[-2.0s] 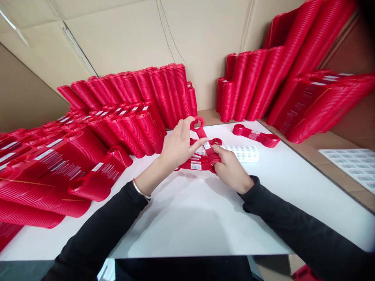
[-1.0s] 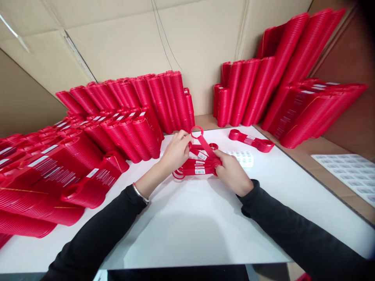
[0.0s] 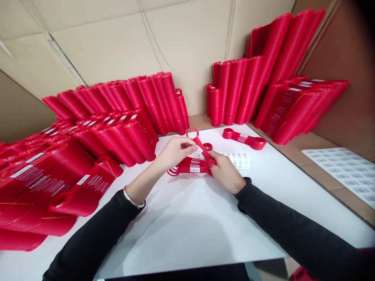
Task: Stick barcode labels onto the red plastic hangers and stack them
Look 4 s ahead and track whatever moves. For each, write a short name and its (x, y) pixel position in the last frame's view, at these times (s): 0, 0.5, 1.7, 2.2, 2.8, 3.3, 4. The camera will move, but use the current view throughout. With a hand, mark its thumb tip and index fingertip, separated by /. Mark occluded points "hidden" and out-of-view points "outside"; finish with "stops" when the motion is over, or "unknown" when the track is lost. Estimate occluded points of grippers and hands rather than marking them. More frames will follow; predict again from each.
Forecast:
bunch of red plastic hangers: (194, 162) (193, 165) (193, 168) (188, 174) (187, 181) (186, 181) (181, 181)
left hand: (198, 148)/(199, 150) (202, 150)/(202, 153) (204, 154)/(190, 146) (186, 144)/(184, 136) (175, 195)/(178, 172) (172, 186)/(171, 181) (172, 192)/(170, 180)
right hand: (213, 166)/(202, 161) (213, 169)/(199, 160) (212, 171)/(199, 164) (209, 173)/(195, 169) (201, 176)/(195, 177) (188, 193)/(182, 175) (181, 186)/(182, 180)

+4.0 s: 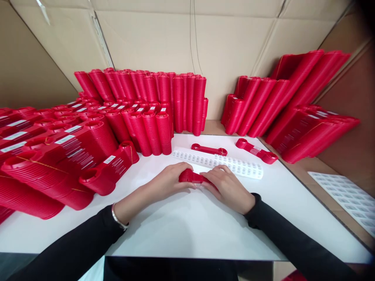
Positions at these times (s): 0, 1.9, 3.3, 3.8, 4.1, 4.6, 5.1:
bunch of red plastic hangers: (196, 179) (263, 148) stops
bunch of red plastic hangers: (209, 150) (209, 150) (198, 147) (196, 144) (194, 139) (192, 135) (197, 131)
left hand: (198, 187)/(193, 175) (194, 176)/(197, 178) (202, 150)/(202, 152) (203, 146)/(200, 147) (203, 141)/(200, 141) (201, 144)/(201, 139) (206, 134)/(208, 134)
right hand: (203, 183)/(201, 178) (246, 124)/(246, 125) (213, 146)/(214, 148) (209, 148)/(213, 148) (211, 143)/(211, 146) (218, 133)/(217, 137) unknown

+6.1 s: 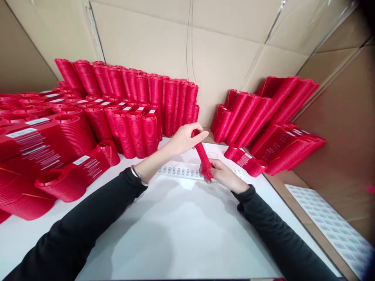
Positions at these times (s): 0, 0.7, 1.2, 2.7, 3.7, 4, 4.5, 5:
bunch of red plastic hangers: (202, 155) (203, 165) (203, 166) (206, 163) (208, 160) (209, 160) (205, 166) (201, 173)
left hand: (207, 132)/(202, 137) (182, 173)/(191, 166) (194, 166)/(192, 169) (208, 163)/(203, 158) (198, 145)/(198, 140) (197, 145)/(196, 142) (196, 160)/(189, 166) (192, 172)/(195, 171)
right hand: (207, 172)/(205, 172) (214, 181)/(209, 181) (213, 181)/(209, 180) (214, 181)/(212, 180) (218, 178)/(215, 176) (218, 177)/(215, 175) (219, 178)/(213, 174) (217, 181)/(209, 177)

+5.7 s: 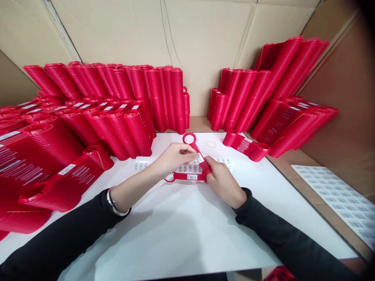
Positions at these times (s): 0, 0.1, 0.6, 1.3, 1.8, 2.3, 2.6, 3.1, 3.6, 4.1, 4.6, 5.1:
left hand: (200, 156)/(198, 159) (200, 156)/(198, 159) (201, 156)/(200, 160) (191, 142)/(186, 134) (184, 152)/(186, 158) (191, 164)/(195, 162) (193, 166)/(194, 165) (201, 155)/(197, 158) (201, 155)/(199, 158) (203, 159)/(195, 144) (187, 136)/(188, 133) (195, 144)/(188, 133)

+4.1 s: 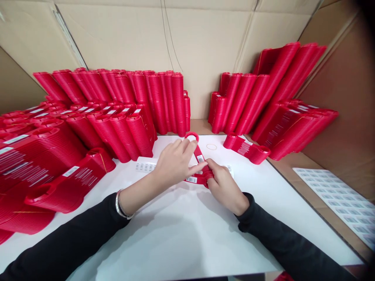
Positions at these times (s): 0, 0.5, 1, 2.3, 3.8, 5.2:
bunch of red plastic hangers: (197, 166) (197, 168) (197, 167) (196, 170) (194, 172) (197, 174)
strip of barcode labels: (185, 168) (185, 168) (185, 168) (185, 168) (185, 168) (175, 172)
left hand: (203, 161)/(196, 147) (187, 139)/(188, 136) (195, 147)/(188, 136) (199, 159)/(197, 163) (193, 144)/(187, 139) (196, 170)/(197, 172)

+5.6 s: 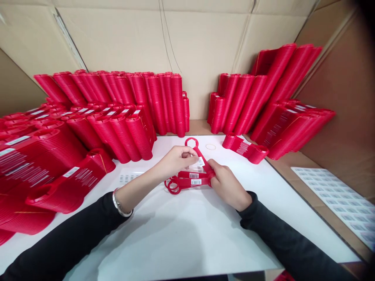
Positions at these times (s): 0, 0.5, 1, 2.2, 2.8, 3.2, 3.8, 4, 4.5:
left hand: (200, 158)/(198, 161) (202, 157)/(200, 161) (202, 161)/(198, 161) (191, 161)/(190, 166) (194, 169)/(198, 170) (200, 166)/(197, 170) (203, 161)/(201, 165) stops

